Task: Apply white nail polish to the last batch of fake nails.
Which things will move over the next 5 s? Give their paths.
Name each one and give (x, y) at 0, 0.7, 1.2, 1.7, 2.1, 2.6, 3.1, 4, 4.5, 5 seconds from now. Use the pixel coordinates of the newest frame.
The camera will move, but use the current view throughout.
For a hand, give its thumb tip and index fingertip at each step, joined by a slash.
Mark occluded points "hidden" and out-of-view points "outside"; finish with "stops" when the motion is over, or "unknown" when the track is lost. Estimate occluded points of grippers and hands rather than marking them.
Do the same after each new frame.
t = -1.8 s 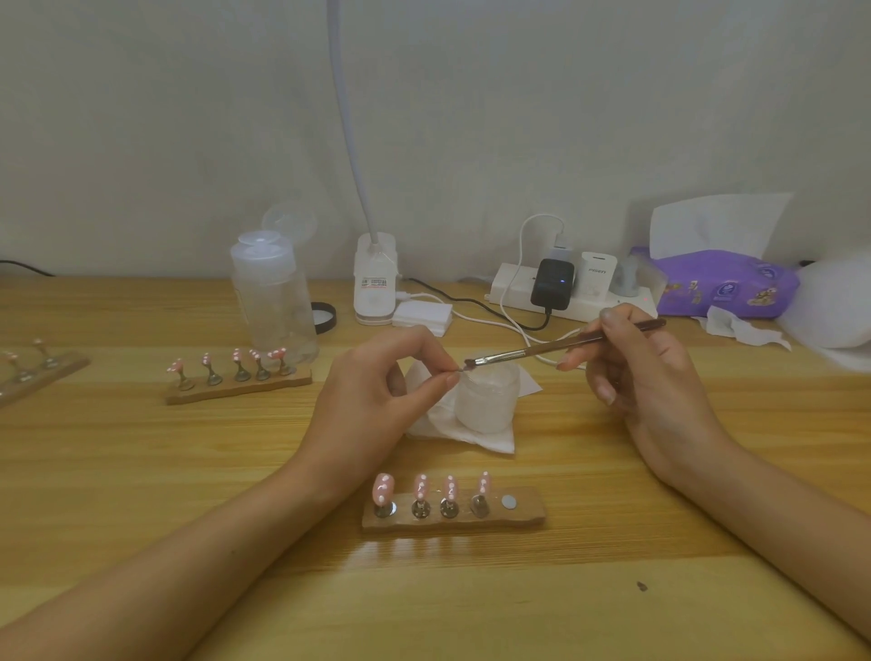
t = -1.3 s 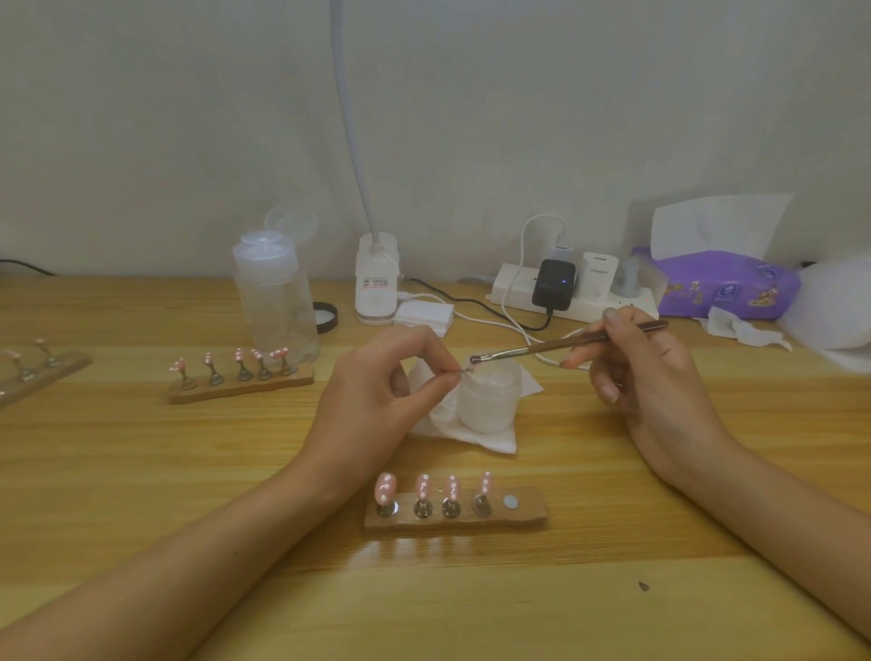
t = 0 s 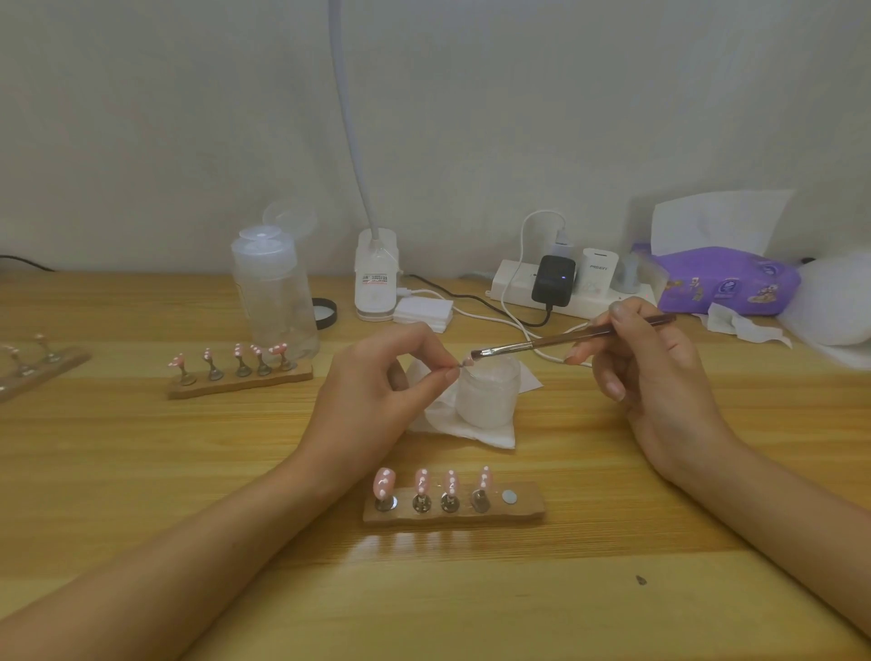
thin brown nail brush: (572, 337) (569, 339) (594, 338) (627, 326) (640, 334) (605, 252) (462, 280) (533, 376) (519, 406) (443, 296)
pink fake nail on metal peg: (463, 364) (462, 364) (464, 364) (464, 365) (464, 365) (452, 342) (440, 330) (529, 460) (515, 489) (515, 488)
left hand: (455, 373)/(450, 379) (455, 373)/(453, 378) (454, 371)/(449, 379) (453, 372)/(449, 380) (455, 373)/(451, 379) (445, 353)/(440, 343) (431, 346)/(429, 338) (356, 284)/(357, 365) (351, 283)/(356, 365) (400, 319)/(445, 308)
right hand: (621, 298)/(602, 325) (615, 300)/(598, 329) (629, 300)/(619, 327) (657, 306)/(652, 307) (666, 308)/(656, 311) (627, 251)/(585, 222) (438, 344)/(440, 334) (525, 476)/(535, 470) (510, 514)/(524, 497) (456, 382)/(461, 389)

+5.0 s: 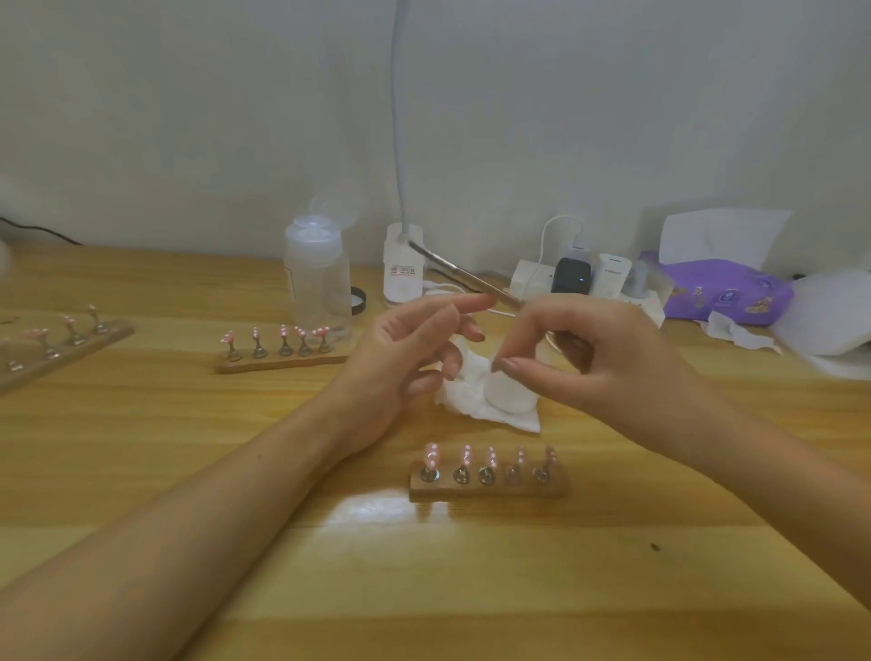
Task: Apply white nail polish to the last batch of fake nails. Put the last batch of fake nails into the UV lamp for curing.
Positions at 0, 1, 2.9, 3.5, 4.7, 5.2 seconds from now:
thin brown nail brush: (495, 290) (411, 305) (719, 382) stops
wooden nail holder strip: (489, 481) (492, 483) (814, 365) (814, 365) hidden hidden
left hand: (461, 308)/(492, 301) (415, 273)/(425, 322) (733, 364)/(708, 393) (729, 360)/(707, 392) (736, 370)/(715, 398) (734, 371)/(712, 396)
right hand: (502, 367)/(509, 373) (536, 495)/(534, 463) outside outside unknown

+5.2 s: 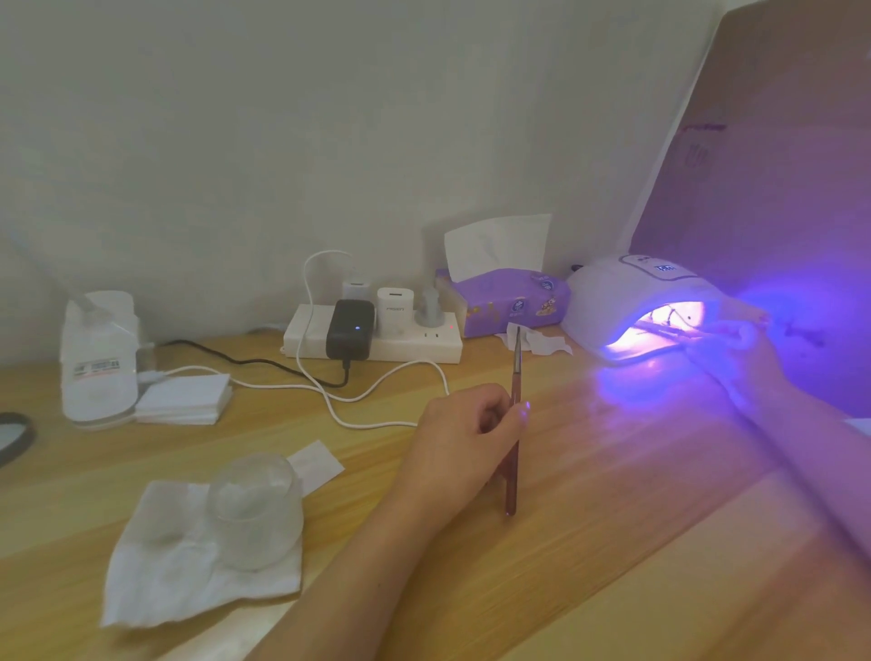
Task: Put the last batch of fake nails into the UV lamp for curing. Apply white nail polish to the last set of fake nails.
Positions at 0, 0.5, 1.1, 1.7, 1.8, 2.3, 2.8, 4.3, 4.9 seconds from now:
thin brown nail brush: (514, 420) (515, 422) (515, 423) (531, 424) (533, 401) (432, 377) (369, 361) (344, 398) (318, 422)
pink fake nail on metal peg: hidden hidden hidden hidden outside outside outside outside (109, 504)
left hand: (524, 404)/(507, 442) (525, 404)/(508, 442) (525, 407)/(508, 442) (556, 421)/(535, 435) (556, 397)/(525, 405) outside outside outside (51, 595)/(44, 573)

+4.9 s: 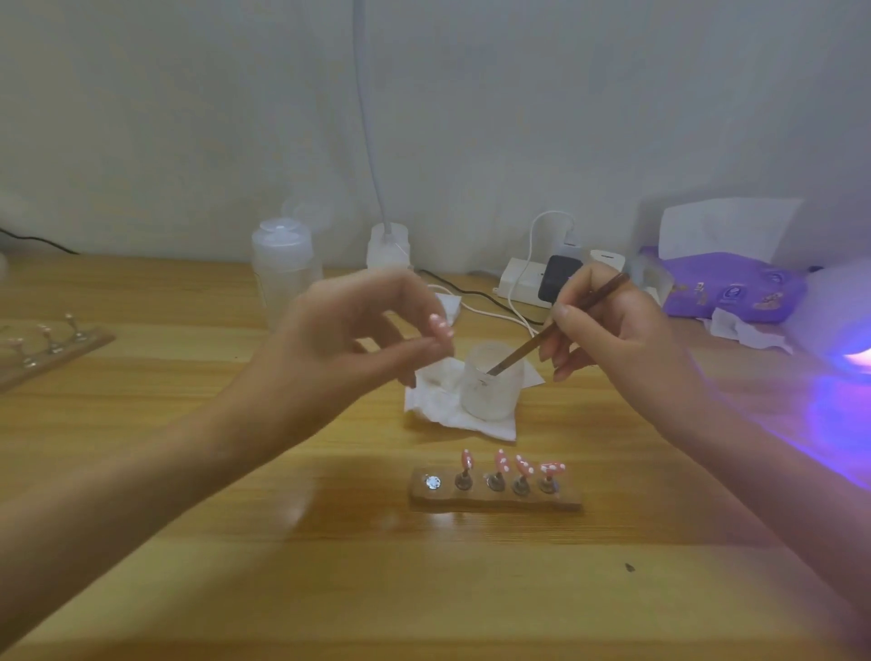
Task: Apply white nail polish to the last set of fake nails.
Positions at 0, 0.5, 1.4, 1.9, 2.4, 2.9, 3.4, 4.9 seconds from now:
thin brown nail brush: (558, 324) (587, 334) (578, 332) (568, 337) stops
pink fake nail on metal peg: (441, 331) (458, 326) (473, 360) stops
left hand: (455, 345)/(445, 337) (460, 332)/(466, 329) (461, 365)/(456, 367) (461, 370)/(452, 371) stops
right hand: (553, 308)/(557, 316) (612, 312)/(617, 328) (607, 310)/(610, 329) (596, 312)/(601, 333) (600, 309)/(611, 331) (594, 309)/(610, 332) (594, 310)/(605, 335) (601, 313)/(610, 334)

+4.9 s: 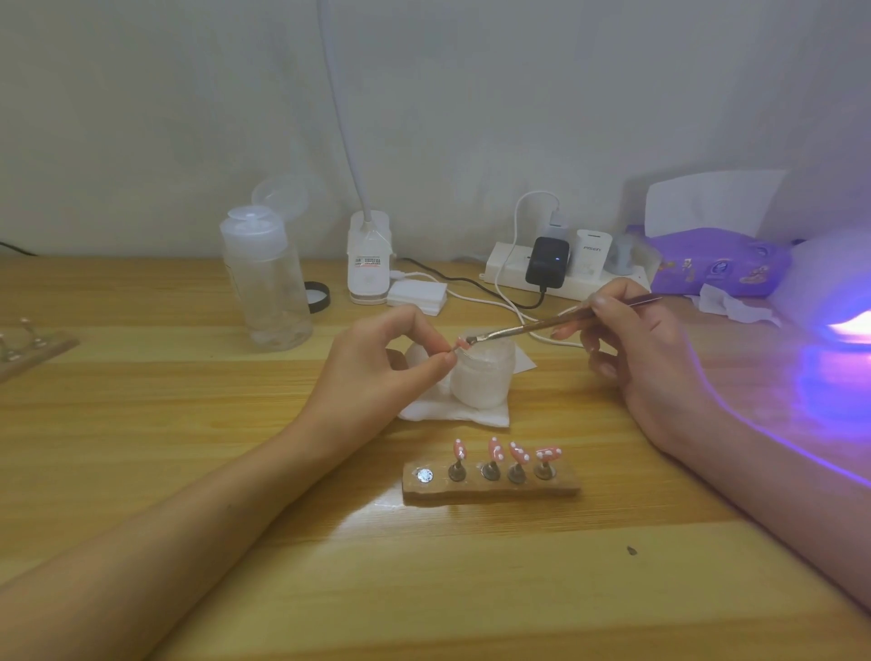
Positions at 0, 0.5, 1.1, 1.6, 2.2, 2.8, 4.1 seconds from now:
thin brown nail brush: (563, 319) (562, 316) (568, 323) (580, 315) (574, 321) (572, 322) (553, 301)
pink fake nail on metal peg: (460, 346) (460, 346) (460, 346) (413, 338) (427, 465) stops
pink fake nail on metal peg: (457, 459) (457, 459) (457, 459) (457, 459) (457, 459) (457, 459) (419, 280)
left hand: (454, 356)/(444, 363) (452, 355)/(443, 362) (452, 356)/(440, 363) (419, 350)/(422, 346) (432, 475)/(423, 472) (438, 478)/(428, 464) (427, 286)/(411, 289)
right hand: (590, 292)/(600, 313) (590, 287)/(599, 311) (592, 296)/(603, 316) (607, 293)/(609, 310) (600, 293)/(603, 311) (599, 293)/(602, 311) (550, 280)/(551, 299)

